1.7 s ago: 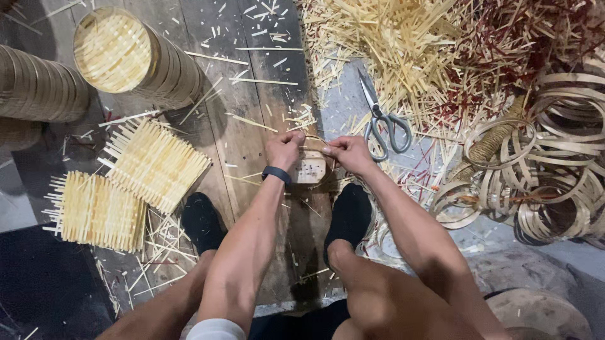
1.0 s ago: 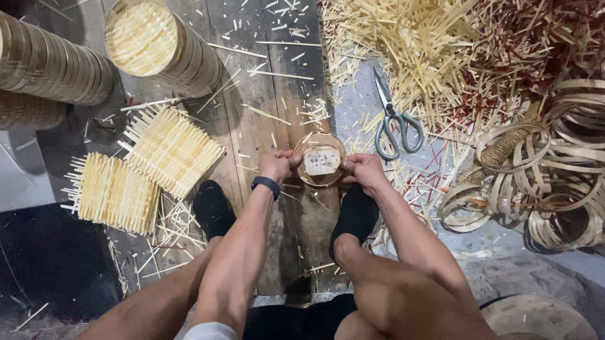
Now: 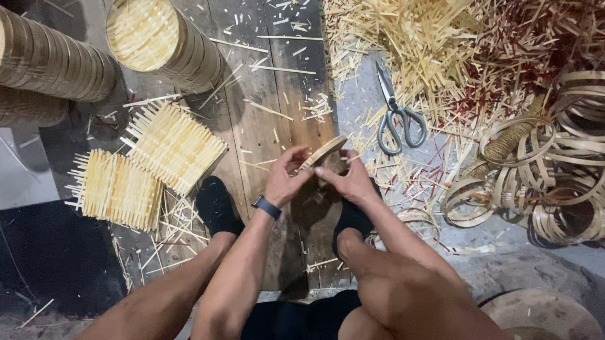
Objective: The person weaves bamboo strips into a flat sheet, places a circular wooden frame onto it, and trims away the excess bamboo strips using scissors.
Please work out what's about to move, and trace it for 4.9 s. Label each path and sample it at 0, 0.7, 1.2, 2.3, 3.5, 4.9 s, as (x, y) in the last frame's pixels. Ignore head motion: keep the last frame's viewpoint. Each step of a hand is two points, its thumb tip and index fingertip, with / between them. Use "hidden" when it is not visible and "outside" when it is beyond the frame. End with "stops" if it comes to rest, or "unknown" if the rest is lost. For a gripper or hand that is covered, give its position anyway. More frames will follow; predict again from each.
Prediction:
round wooden mold with block handle: (327, 159) (347, 157) (349, 162) (350, 163) (306, 142) hidden
round woven bamboo tray: (321, 154) (288, 140) (295, 136) (135, 21) (153, 19) (153, 19)
woven bamboo sheet: (176, 147) (176, 147) (176, 147) (176, 147) (170, 138) (306, 137)
left hand: (311, 168)/(307, 148) (258, 140)/(266, 143) (284, 163)/(295, 150) (157, 60)/(165, 48) (175, 145)/(177, 145) (257, 149)/(245, 136)
right hand: (322, 169)/(338, 152) (357, 160)/(348, 157) (357, 166)/(355, 158) (362, 161)/(355, 158) (343, 154)/(336, 160) (419, 164)/(427, 160)

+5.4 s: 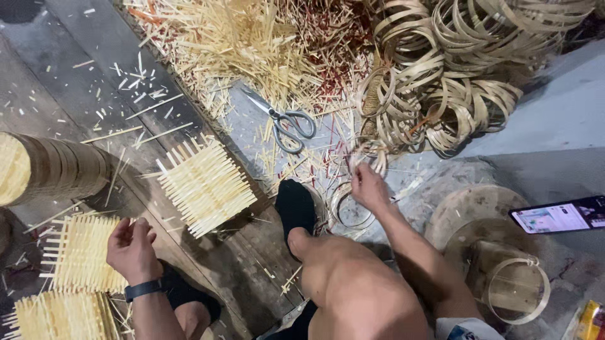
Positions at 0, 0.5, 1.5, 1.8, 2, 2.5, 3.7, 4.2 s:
thin bamboo ring frame: (367, 162) (335, 178) (196, 248) (134, 177) (131, 194) (148, 193) (205, 183) (206, 185)
left hand: (141, 222)/(129, 220) (201, 144)/(218, 141) (90, 191)/(140, 225) (86, 187)/(115, 181) (67, 197)/(91, 198) (99, 182)/(113, 200) (177, 196)/(174, 194) (181, 197)/(176, 196)
right hand: (356, 177)/(360, 172) (251, 215)/(242, 203) (135, 231)/(117, 233) (146, 146)/(156, 147) (153, 153)/(152, 171) (157, 146)/(172, 172) (222, 166)/(224, 160) (222, 169)/(226, 162)

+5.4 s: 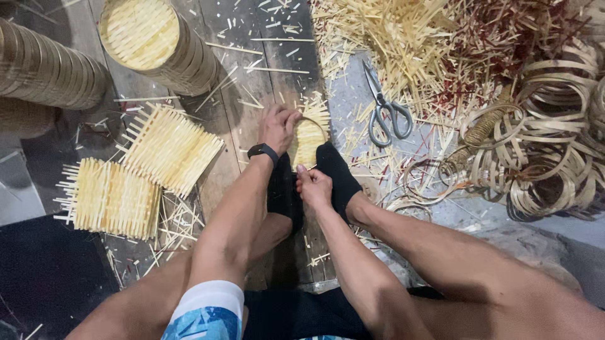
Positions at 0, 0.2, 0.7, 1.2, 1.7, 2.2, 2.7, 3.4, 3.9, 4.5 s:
grey-handled scissors: (382, 105) (382, 105) (382, 105) (382, 105) (382, 105) (380, 102) (385, 136) (356, 136) (353, 129) (352, 128)
round wooden mold with block handle: hidden hidden hidden hidden (305, 134) (305, 147) (310, 138) (314, 139) (318, 140) (312, 137)
woven bamboo sheet: (305, 137) (307, 137) (303, 141) (304, 140) (317, 147) (312, 148) (314, 134) (318, 131) (323, 130) (316, 127)
thin bamboo ring frame: (302, 144) (303, 144) (301, 146) (302, 146) (311, 139) (307, 152) (309, 140) (312, 139) (316, 140) (310, 138)
left hand: (297, 115)/(296, 114) (294, 115)/(296, 114) (294, 114)/(291, 118) (291, 112)/(292, 117) (305, 155)/(310, 151) (317, 154)/(287, 131) (308, 152)/(307, 118) (326, 148)/(300, 124) (323, 156)/(314, 122) (324, 147)/(303, 125)
right hand: (299, 169)/(299, 181) (301, 168)/(299, 179) (316, 124)/(323, 128) (322, 115)/(326, 125) (429, 116)/(440, 113) (385, 136)/(397, 115) (375, 162)/(389, 157) (364, 148)/(381, 137) (369, 137)/(377, 124) (367, 136)/(376, 127)

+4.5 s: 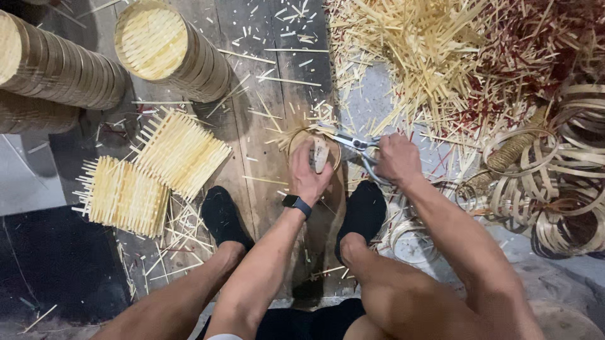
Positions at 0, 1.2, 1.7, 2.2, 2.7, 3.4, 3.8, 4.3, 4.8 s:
grey-handled scissors: (360, 145) (353, 146) (357, 144) (363, 144) (375, 142) (397, 136) stops
round wooden mold with block handle: (317, 154) (316, 156) (311, 157) (311, 156) (312, 159) (322, 172) (323, 169) (322, 160) (326, 161)
woven bamboo sheet: (314, 152) (316, 154) (310, 156) (310, 157) (311, 158) (321, 169) (322, 168) (322, 162) (318, 157)
thin bamboo ring frame: (315, 154) (316, 156) (310, 156) (310, 157) (311, 158) (321, 169) (322, 168) (322, 162) (318, 157)
left hand: (328, 164)/(308, 141) (323, 171)/(325, 150) (323, 169)/(301, 138) (308, 171)/(308, 143) (310, 171)/(309, 143) (315, 144)/(313, 143) (299, 166)/(295, 164) (304, 172)/(306, 170) (302, 174)/(300, 161)
right hand: (376, 155)/(386, 146) (375, 147)/(386, 147) (373, 156)/(386, 146) (378, 153)/(389, 146) (387, 152)/(401, 151) (337, 156)/(342, 158) (347, 170)/(346, 171) (344, 170)/(345, 174) (352, 163)/(349, 165)

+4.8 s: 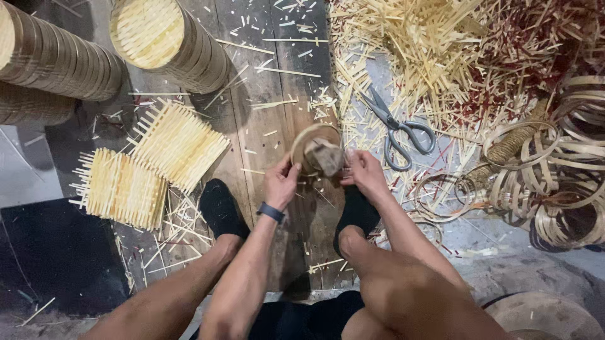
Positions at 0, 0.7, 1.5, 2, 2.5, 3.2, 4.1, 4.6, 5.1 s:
round wooden mold with block handle: (323, 155) (340, 172) (347, 177) (350, 178) (322, 159) (309, 150) hidden hidden hidden
woven bamboo sheet: (315, 150) (308, 163) (233, 60) (151, 32) stops
thin bamboo ring frame: (315, 150) (308, 163) (233, 60) (151, 32) stops
woven bamboo sheet: (181, 146) (181, 146) (181, 146) (181, 146) (181, 146) (168, 142) (296, 148) (302, 145) (303, 143)
left hand: (300, 168)/(297, 155) (290, 135)/(291, 137) (227, 100)/(226, 90) (167, 74)/(174, 62) (284, 143)/(284, 139) (213, 166)/(196, 146) (287, 166)/(271, 152) (280, 155)/(269, 148) (241, 154)/(236, 148)
right hand: (350, 156)/(347, 158) (353, 171)/(346, 164) (364, 176)/(355, 173) (368, 176)/(358, 175) (347, 154)/(328, 151) (338, 161)/(335, 168) (327, 153)/(332, 152) (336, 152)/(341, 146) (437, 201)/(445, 201)

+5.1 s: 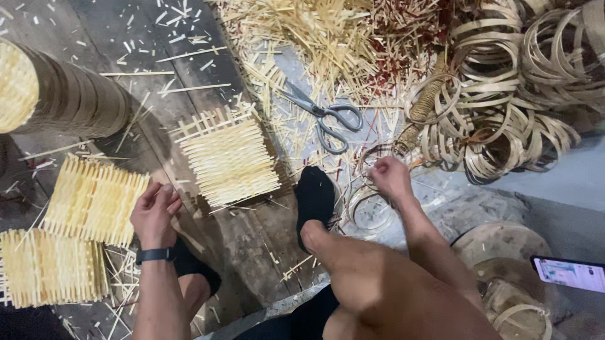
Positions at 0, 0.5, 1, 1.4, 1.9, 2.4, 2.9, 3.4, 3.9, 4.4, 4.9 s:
thin bamboo ring frame: (383, 163) (380, 149) (297, 198) (270, 232) (199, 168) (220, 181) (228, 158) (233, 159) (233, 158) (239, 157) (239, 162)
left hand: (166, 187)/(159, 183) (162, 181)/(152, 174) (264, 157)/(273, 143) (210, 146)/(238, 194) (145, 153)/(185, 147) (179, 141)/(181, 160) (191, 154)/(191, 152) (206, 165)/(200, 160) (205, 160)/(200, 159) (211, 160)/(205, 158) (214, 159)/(207, 156)
right hand: (372, 168)/(379, 166) (373, 171)/(373, 169) (289, 193)/(290, 170) (247, 196)/(236, 190) (217, 131)/(216, 130) (223, 128)/(243, 147) (252, 144)/(258, 142) (255, 144)/(261, 137) (256, 143)/(261, 139) (261, 145)/(267, 140) (252, 152)/(262, 160)

